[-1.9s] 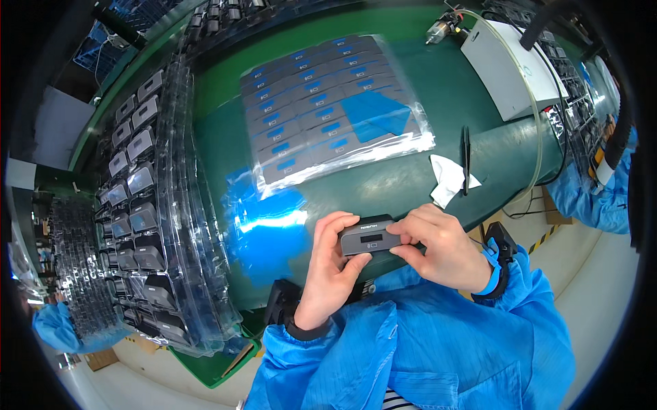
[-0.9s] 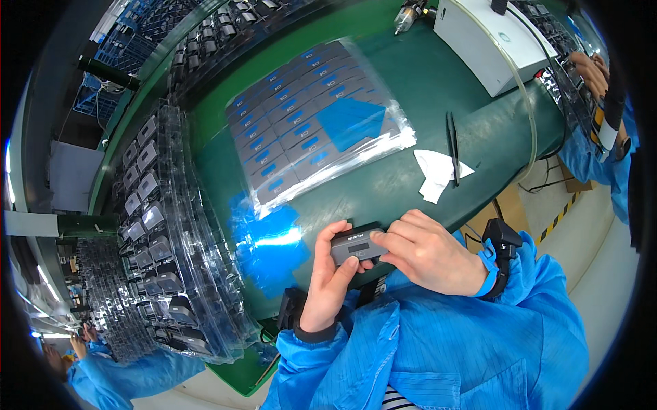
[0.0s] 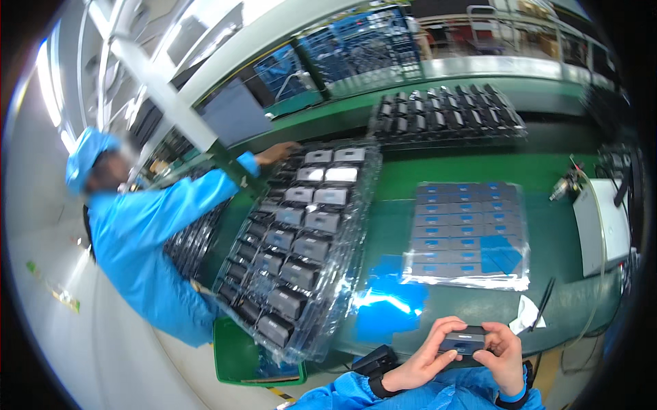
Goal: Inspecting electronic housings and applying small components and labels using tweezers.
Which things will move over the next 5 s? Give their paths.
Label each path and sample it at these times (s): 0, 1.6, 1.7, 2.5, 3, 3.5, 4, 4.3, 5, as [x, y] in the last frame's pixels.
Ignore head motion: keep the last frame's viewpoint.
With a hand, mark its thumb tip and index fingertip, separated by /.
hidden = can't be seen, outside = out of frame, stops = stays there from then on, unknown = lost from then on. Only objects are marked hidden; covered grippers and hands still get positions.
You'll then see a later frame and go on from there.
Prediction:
gray electronic housing: [464, 341] [435, 345] [435, 345] [445, 340] [446, 339] [445, 340] [448, 336] [444, 335] [443, 333]
left hand: [454, 352]/[464, 324] [418, 338]/[431, 334] [419, 338]/[432, 334] [428, 330]/[443, 328] [427, 329]/[442, 328] [428, 329]/[443, 329] [430, 332]/[445, 318] [434, 345]/[440, 319] [437, 334]/[443, 320]
right hand: [473, 357]/[483, 327] [451, 337]/[448, 334] [450, 337]/[448, 334] [468, 324]/[462, 320] [467, 326]/[465, 321] [462, 331]/[464, 324] [470, 325]/[469, 319] [460, 330]/[463, 321] [463, 331]/[457, 323]

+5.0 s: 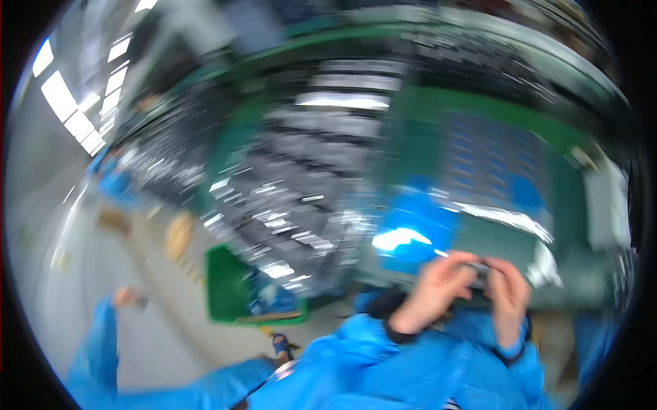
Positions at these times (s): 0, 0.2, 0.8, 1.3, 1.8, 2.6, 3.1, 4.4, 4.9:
gray electronic housing: [476, 274] [481, 270] [486, 274] [479, 291] [461, 284] [475, 286] [489, 279] [285, 203] [285, 203]
left hand: [473, 274]/[477, 260] [481, 269]/[480, 258] [474, 269]/[488, 258] [469, 290]/[478, 282] [453, 299]/[457, 262] [454, 294]/[468, 263] [462, 284]/[465, 256] [252, 247]/[247, 230] [311, 251]/[310, 236]
right hand: [496, 274]/[490, 265] [498, 266]/[499, 260] [501, 267]/[498, 261] [493, 280]/[487, 278] [475, 295]/[485, 270] [489, 285]/[481, 272] [514, 286]/[513, 268] unknown

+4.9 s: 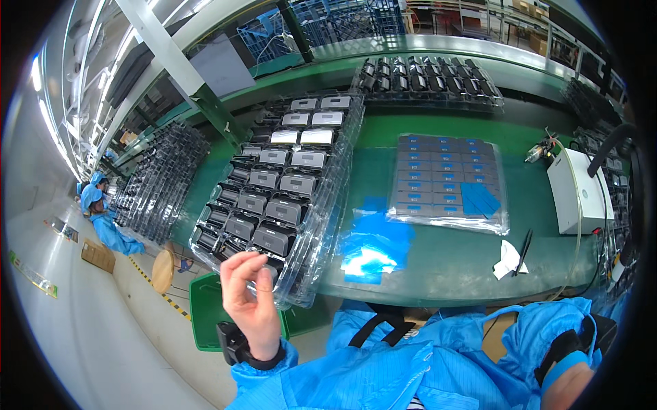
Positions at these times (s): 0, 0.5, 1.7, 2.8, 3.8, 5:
gray faceplate label: hidden hidden hidden [457, 226] [438, 263] [445, 275]
blue and clear backing film: hidden hidden hidden [453, 238] [428, 275] [438, 288]
left hand: [267, 270]/[264, 258] [390, 295]/[396, 286] [473, 211]/[470, 188] [442, 213]/[441, 204] [420, 257]/[424, 262] [432, 273]/[432, 277]

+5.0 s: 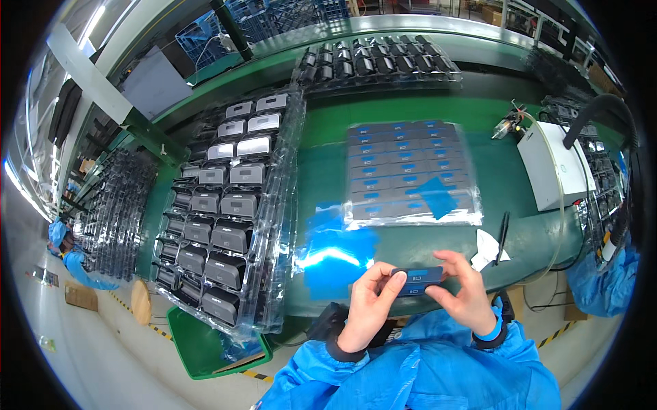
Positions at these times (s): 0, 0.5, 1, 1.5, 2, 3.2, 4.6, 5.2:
gray electronic housing: [188, 288] [188, 288] [188, 288] [188, 288] [251, 329] [565, 280] [412, 292] [395, 290]
gray faceplate label: [419, 276] [438, 296] [462, 284] [466, 278] [476, 278] [515, 351] [521, 284] [500, 267]
blue and clear backing film: [413, 289] [421, 308] [432, 249] [424, 256] stops
left hand: [403, 276]/[404, 279] [420, 284]/[418, 295] [418, 241]/[407, 233] [172, 316]/[171, 296] [218, 330]/[225, 323] [564, 293]/[569, 261] [419, 314]/[412, 273] [397, 310]/[391, 272]
right hand: [430, 288]/[435, 254] [450, 319]/[445, 315] [479, 293]/[487, 295] [460, 283]/[465, 283] [489, 281]/[492, 279] [526, 349]/[535, 350] [533, 290]/[533, 288] [512, 275]/[512, 271]

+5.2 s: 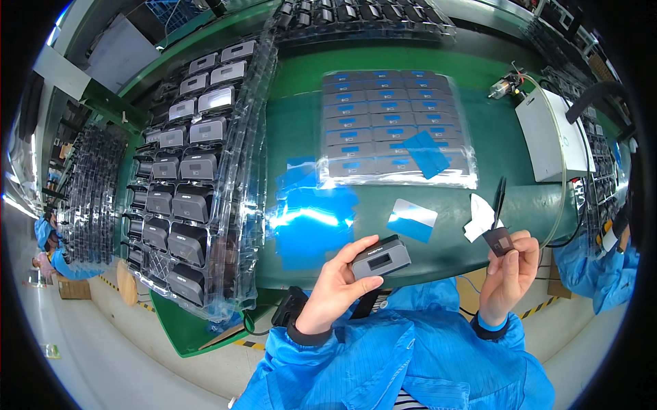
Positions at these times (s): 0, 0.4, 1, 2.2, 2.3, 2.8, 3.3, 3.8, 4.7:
gray electronic housing: [380, 258] [381, 254] [383, 247] [351, 250] [346, 253] [384, 264] [406, 260] [420, 276] [420, 281]
gray faceplate label: [499, 241] [495, 240] [394, 280] [315, 287] [310, 288] [340, 285] [363, 274] [375, 286] [376, 287]
black tweezers: [499, 203] [499, 203] [499, 203] [499, 203] [499, 203] [502, 209] [509, 271] [501, 236] [505, 241]
right hand: [513, 252]/[512, 247] [510, 251]/[510, 246] [427, 280]/[428, 274] [462, 257]/[471, 236] [481, 242]/[491, 222] [513, 215]/[511, 200] [497, 271]/[503, 264] [487, 240]/[492, 231] [492, 240]/[495, 243]

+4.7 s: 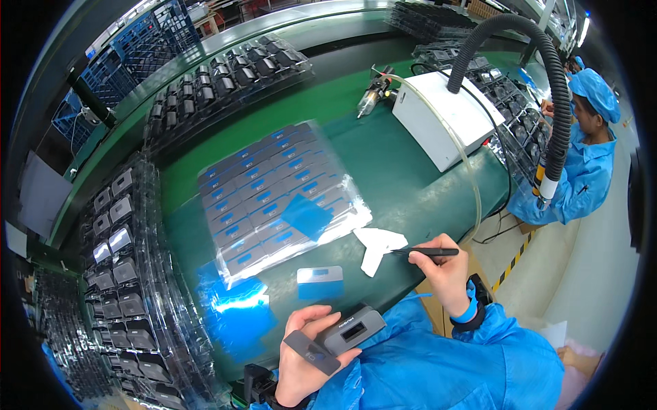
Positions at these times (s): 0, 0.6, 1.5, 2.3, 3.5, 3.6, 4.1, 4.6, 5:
gray electronic housing: [352, 330] [357, 333] [428, 368] [409, 351] [355, 324] [354, 324] [355, 327] [353, 327] [346, 322]
gray faceplate label: [312, 353] [308, 354] [373, 363] [359, 356] [320, 349] [319, 349] [318, 349] [317, 348] [305, 344]
black tweezers: [425, 251] [453, 244] [443, 274] [410, 248] [421, 308] [420, 307] [423, 314] [420, 317] [455, 281]
white wiping cloth: [377, 247] [407, 240] [414, 299] [392, 282] [377, 323] [373, 321] [376, 325] [376, 326] [412, 298]
left hand: [358, 352]/[338, 317] [364, 358]/[345, 317] [414, 395]/[431, 344] [405, 374]/[404, 333] [366, 348]/[343, 312] [365, 349]/[342, 313] [364, 351]/[343, 315] [362, 349]/[343, 314] [356, 345]/[335, 310]
right hand: [414, 255]/[419, 255] [444, 247]/[456, 239] [420, 279]/[445, 273] [405, 251]/[398, 251] [397, 323]/[394, 312] [395, 321]/[392, 310] [396, 328]/[393, 318] [397, 330]/[392, 320] [429, 291]/[437, 277]

